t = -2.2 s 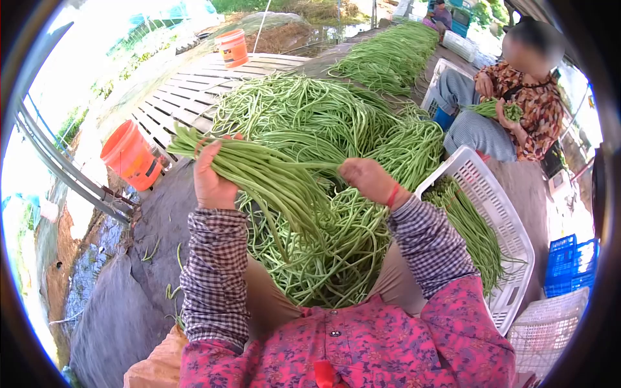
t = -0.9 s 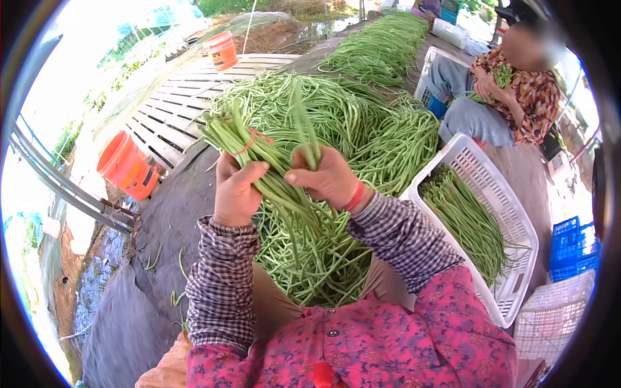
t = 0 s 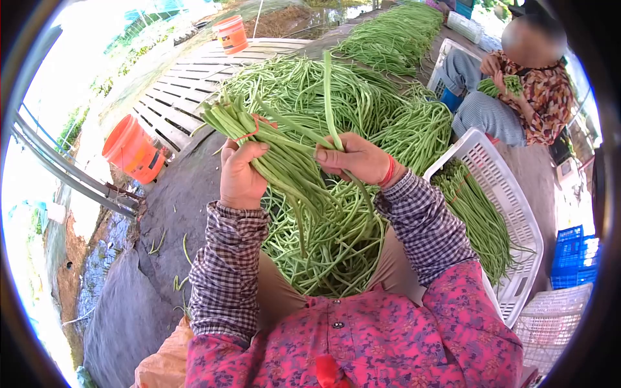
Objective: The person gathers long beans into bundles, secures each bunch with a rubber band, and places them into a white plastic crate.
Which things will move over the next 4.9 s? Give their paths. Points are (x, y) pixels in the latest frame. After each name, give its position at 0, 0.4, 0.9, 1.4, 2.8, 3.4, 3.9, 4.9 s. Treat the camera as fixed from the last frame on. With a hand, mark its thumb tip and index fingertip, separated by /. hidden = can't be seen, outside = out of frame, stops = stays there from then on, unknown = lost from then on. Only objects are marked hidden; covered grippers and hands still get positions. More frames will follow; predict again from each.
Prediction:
bundle of long beans with red rubber band: (274, 160) (251, 153) (250, 152) (235, 152) (256, 158) (261, 160) (264, 163) (235, 166)
few loose long beans: (335, 144) (350, 141) (315, 158) (366, 144) (320, 143) (318, 145) (320, 152) hidden
left hand: (261, 146)/(258, 120) (213, 142)/(208, 114) (222, 146)/(223, 115) (172, 147)/(171, 133) (205, 143)/(209, 118) (214, 141)/(223, 118) (214, 134)/(226, 123) (209, 141)/(212, 123)
right hand: (316, 155)/(321, 169) (327, 162)/(331, 159) (297, 174)/(290, 184) (344, 142)/(345, 154) (305, 159)/(296, 153) (299, 164)/(298, 157) (305, 172)/(302, 172) (318, 190)/(319, 174)

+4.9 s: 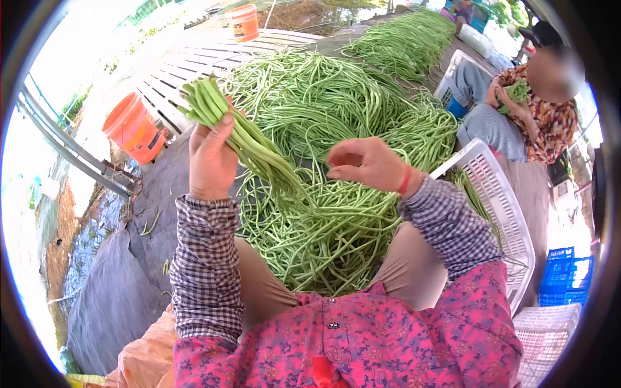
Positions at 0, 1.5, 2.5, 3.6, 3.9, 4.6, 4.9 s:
bundle of long beans with red rubber band: (247, 145) (258, 146) (259, 140) (275, 142) (264, 143) (240, 156) (239, 156)
few loose long beans: hidden (298, 142) (302, 142) (336, 121) (320, 123) (333, 126) (340, 122)
left hand: (224, 116)/(228, 99) (253, 115)/(252, 117) (220, 107)/(227, 103) (256, 130)/(264, 104) (248, 114)/(248, 97) (226, 118)/(221, 112) (226, 119)/(224, 114)
right hand: (330, 179)/(331, 164) (281, 168)/(285, 148) (279, 171)/(276, 146) (303, 142)/(309, 136) (298, 139)/(298, 137) (317, 143)/(312, 152) (325, 144)/(316, 144)

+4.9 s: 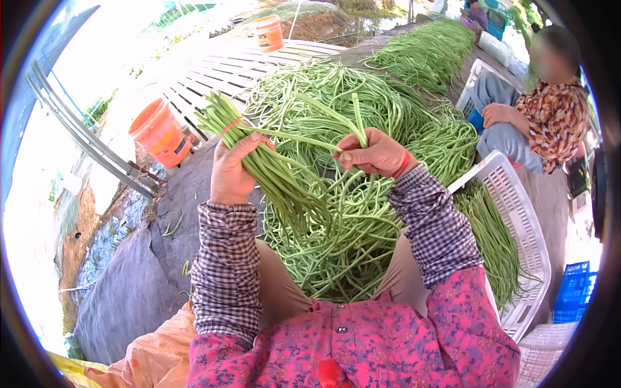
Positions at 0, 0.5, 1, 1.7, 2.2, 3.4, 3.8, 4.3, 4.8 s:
bundle of long beans with red rubber band: (264, 165) (248, 160) (211, 165) (286, 170) (313, 178) (328, 161) (335, 163) (329, 164) (329, 169)
few loose long beans: (359, 136) (341, 171) (372, 137) hidden hidden hidden hidden hidden hidden
left hand: (252, 131)/(251, 125) (205, 126)/(202, 127) (209, 134)/(197, 133) (296, 160)/(294, 140) (328, 174)/(330, 157) (322, 173)/(319, 148) (323, 176)/(322, 150) (317, 175)/(317, 151) (314, 178)/(315, 155)
right hand: (345, 156)/(337, 156) (332, 187)/(327, 190) (365, 146)/(367, 151) (353, 150)/(349, 142) (323, 162)/(334, 139) (352, 142)/(356, 131) (355, 142)/(354, 135) (346, 147)/(350, 153) (363, 135)/(357, 137)

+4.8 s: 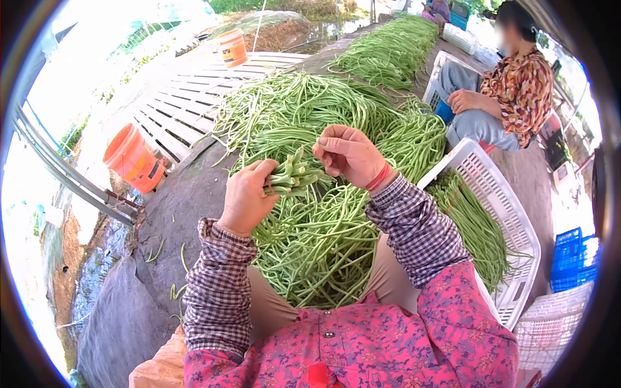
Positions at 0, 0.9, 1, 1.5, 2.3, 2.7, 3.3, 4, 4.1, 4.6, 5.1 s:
bundle of long beans with red rubber band: (291, 180) (290, 184) (292, 183) (283, 178) (277, 172) (282, 183) (278, 196) (284, 190) stops
left hand: (277, 190)/(276, 169) (278, 196)/(276, 179) (280, 197)/(277, 180) (281, 190)/(270, 183) (274, 184)/(265, 174) (284, 193)/(273, 181) (295, 190)/(287, 181) (301, 189)/(296, 181) (305, 191)/(297, 181) (303, 188)/(297, 175) (299, 186)/(299, 169)
right hand: (319, 143)/(315, 146) (300, 157)/(308, 166) (306, 146)/(314, 156) (290, 183)/(300, 164) (282, 180)/(289, 177) (290, 174)/(296, 175) (327, 139)/(326, 148) (292, 174)/(300, 159) (290, 173)/(302, 162) (318, 134)/(323, 127) (292, 167)/(296, 151)

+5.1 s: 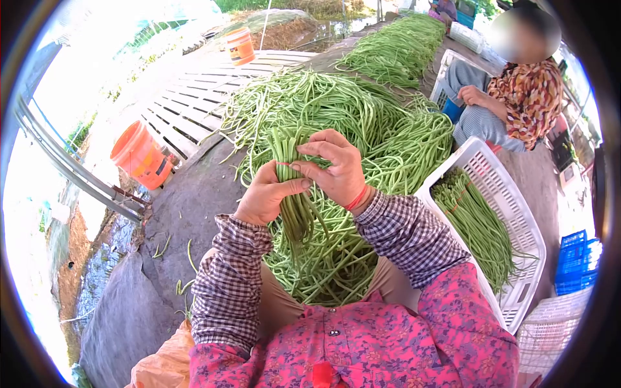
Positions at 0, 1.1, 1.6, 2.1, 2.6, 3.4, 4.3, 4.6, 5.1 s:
bundle of long beans with red rubber band: (293, 186) (293, 190) (277, 182) (271, 179) (278, 180) (285, 185) (261, 182) (256, 180) (272, 171)
left hand: (306, 183)/(306, 167) (307, 194)/(309, 173) (281, 185)/(288, 155) (274, 169)/(268, 143) (279, 177)/(276, 146) (289, 174)/(292, 161) (252, 162)/(257, 148) (212, 154)/(241, 125) (266, 162)/(271, 151)
right hand: (299, 164)/(303, 148) (333, 118)/(321, 133) (317, 141)/(311, 147) (284, 182)/(287, 167) (295, 188)/(298, 177) (309, 142)/(307, 130) (330, 134)/(328, 134) (279, 225)/(263, 207) (287, 180)/(285, 173)

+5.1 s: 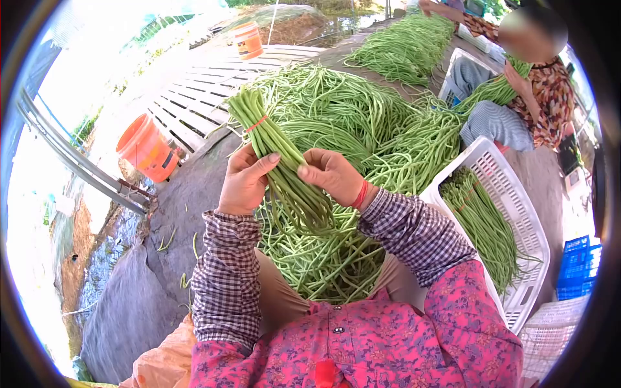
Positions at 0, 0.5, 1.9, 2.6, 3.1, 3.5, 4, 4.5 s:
bundle of long beans with red rubber band: (281, 163) (283, 162) (278, 157) (272, 158) (275, 163) (238, 160) (278, 161) (284, 161)
single long bean: hidden hidden hidden hidden (309, 157) (322, 176) hidden hidden
left hand: (276, 154)/(280, 142) (280, 151)/(280, 135) (272, 149)/(269, 126) (257, 162)/(273, 142) (261, 140)/(271, 132) (181, 141)/(194, 131) (260, 162)/(273, 123) (268, 159)/(272, 121)
right hand: (297, 172)/(294, 165) (308, 147)/(311, 141) (307, 166)/(302, 139) (321, 147)/(312, 147) (310, 160)/(307, 163) (361, 157)/(354, 160) (301, 175)/(299, 140) (307, 150)/(307, 123)

